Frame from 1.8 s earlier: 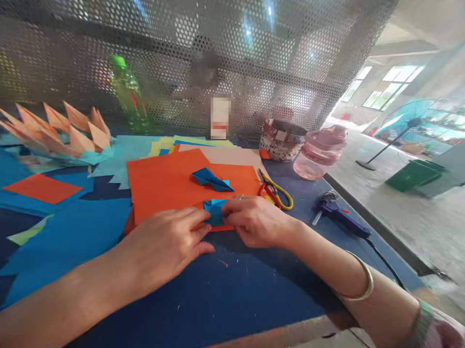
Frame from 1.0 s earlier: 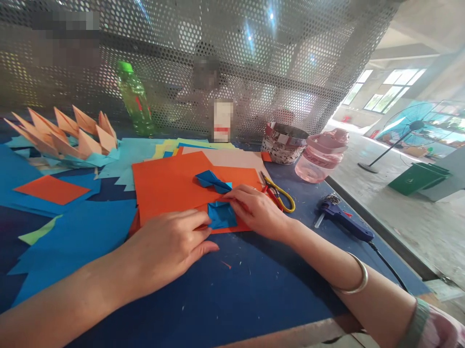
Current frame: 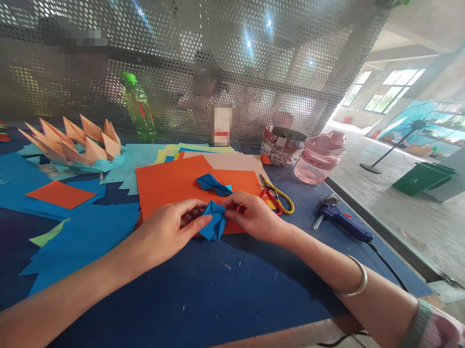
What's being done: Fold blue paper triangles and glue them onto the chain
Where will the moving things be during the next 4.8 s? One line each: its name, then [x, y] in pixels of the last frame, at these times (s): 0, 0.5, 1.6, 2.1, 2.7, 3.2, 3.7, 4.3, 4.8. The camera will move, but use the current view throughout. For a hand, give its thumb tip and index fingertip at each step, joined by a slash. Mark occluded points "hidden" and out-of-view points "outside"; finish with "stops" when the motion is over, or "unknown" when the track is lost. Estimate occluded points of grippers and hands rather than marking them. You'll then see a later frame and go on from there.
left hand: [214, 217]/[213, 213] [212, 219]/[200, 231] [204, 226]/[213, 234] [210, 225]/[213, 230] [208, 217]/[212, 218] [208, 216]/[209, 215] [210, 222]/[207, 218] [210, 220]/[214, 215] [212, 217]/[209, 225]
right hand: [226, 213]/[220, 212] [215, 228]/[212, 209] [238, 225]/[221, 228] [219, 239]/[224, 228] [222, 222]/[232, 229] [222, 223]/[226, 217] [221, 225]/[224, 219] [226, 221]/[220, 221] [221, 223]/[221, 225]

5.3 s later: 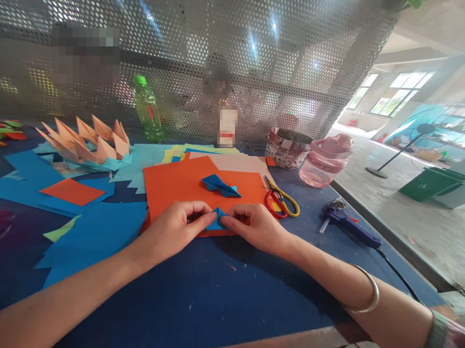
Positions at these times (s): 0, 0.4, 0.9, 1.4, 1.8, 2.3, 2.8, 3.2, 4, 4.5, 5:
left hand: [220, 212]/[214, 227] [225, 226]/[216, 234] [223, 230]/[213, 240] [217, 225]/[216, 230] [219, 220]/[216, 223] [222, 218]/[218, 219] [221, 216]/[219, 218] [221, 219]/[221, 222] [211, 218]/[217, 222] [221, 219]/[219, 223] [223, 218]/[218, 227]
right hand: [222, 219]/[229, 232] [223, 216]/[230, 229] [218, 228]/[226, 235] [225, 221]/[230, 228] [227, 217]/[225, 222] [226, 216]/[228, 207] [228, 215]/[227, 209] [227, 216]/[225, 212] [228, 219]/[212, 216] [230, 221]/[212, 220] [216, 218]/[218, 217]

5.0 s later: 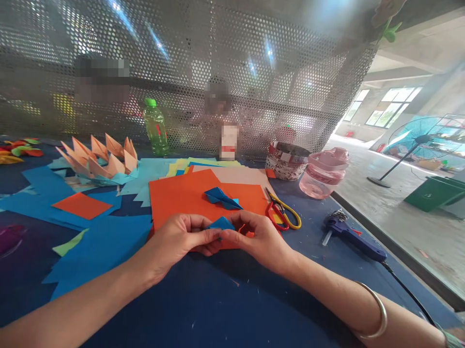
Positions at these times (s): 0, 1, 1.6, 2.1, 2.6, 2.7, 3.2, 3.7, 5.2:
blue paper triangle chain: [222, 198] [222, 198] [222, 198] [222, 198] [222, 198] [222, 198] [222, 198] [222, 198] [215, 205]
dark blue hot glue gun: [355, 239] [355, 239] [355, 239] [355, 239] [355, 239] [355, 239] [355, 239] [355, 239] [343, 228]
left hand: [226, 231]/[222, 240] [226, 226]/[220, 239] [226, 230]/[215, 241] [221, 237]/[212, 242] [225, 235]/[218, 241] [224, 239]/[213, 247] [225, 232]/[199, 238] [217, 199]/[221, 180] [224, 218]/[222, 212]
right hand: [220, 231]/[221, 229] [222, 229]/[228, 240] [225, 234]/[236, 242] [222, 236]/[224, 242] [222, 235]/[226, 240] [222, 238]/[226, 242] [222, 233]/[228, 236] [239, 229]/[239, 234] [349, 239]/[347, 228]

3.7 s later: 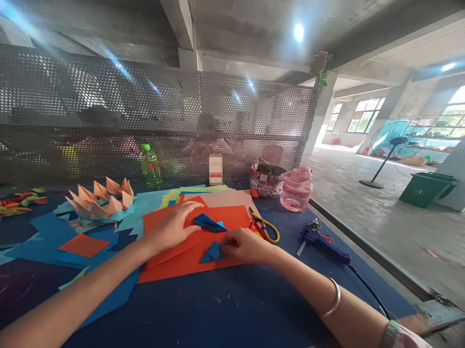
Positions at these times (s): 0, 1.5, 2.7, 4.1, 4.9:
blue paper triangle chain: [209, 223] [201, 231] [195, 236] [201, 243] [198, 241]
dark blue hot glue gun: [326, 245] [317, 238] [236, 240] [232, 246] [233, 244]
left hand: [202, 225]/[206, 208] [208, 242]/[209, 237] [197, 244]/[193, 241] [203, 250]/[194, 248] [202, 247]/[192, 248]
right hand: [224, 250]/[224, 255] [325, 247]/[325, 237] [236, 251]/[237, 252] [234, 254]/[246, 258] [235, 253]/[247, 257]

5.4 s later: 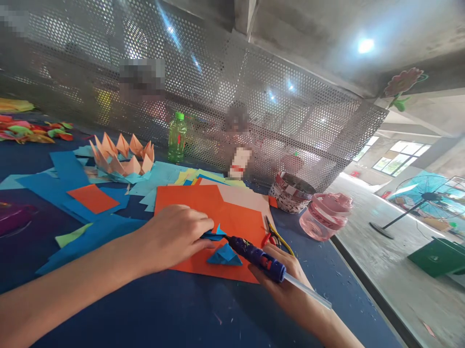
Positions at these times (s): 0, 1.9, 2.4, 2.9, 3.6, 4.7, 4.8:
blue folded paper triangle: [225, 256] [225, 256] [225, 256] [231, 255] [235, 249] [231, 254] [231, 254]
blue paper triangle chain: [213, 236] [209, 229] [208, 232] [209, 238] [210, 248] stops
dark blue hot glue gun: [259, 259] [344, 284] [359, 298] stops
left hand: [213, 241]/[204, 237] [210, 237]/[212, 228] [212, 244]/[212, 234] unknown
right hand: [252, 264]/[266, 274] [341, 288]/[346, 275] [237, 250]/[238, 248] [240, 261]/[241, 259] [241, 252]/[238, 256] [236, 260]/[233, 263] [236, 260]/[233, 263]

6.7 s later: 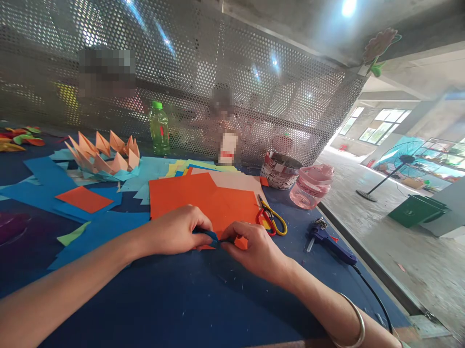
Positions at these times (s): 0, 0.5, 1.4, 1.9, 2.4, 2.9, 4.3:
blue folded paper triangle: [222, 244] [231, 243] [229, 244] [230, 244] [231, 245] [231, 239] [238, 224]
blue paper triangle chain: [209, 235] [212, 236] [212, 235] [213, 238] [219, 241] [218, 235] [224, 220]
left hand: [211, 243]/[202, 250] [213, 244]/[209, 251] [215, 238]/[214, 242] [216, 242]/[219, 242] [213, 237]/[214, 247] [216, 234]/[217, 240] [221, 222]/[233, 211]
right hand: [224, 244]/[221, 242] [221, 246]/[221, 246] [221, 250]/[222, 244] [223, 247]/[222, 244] [227, 247]/[226, 250] [226, 243]/[223, 242] [232, 226]/[229, 225]

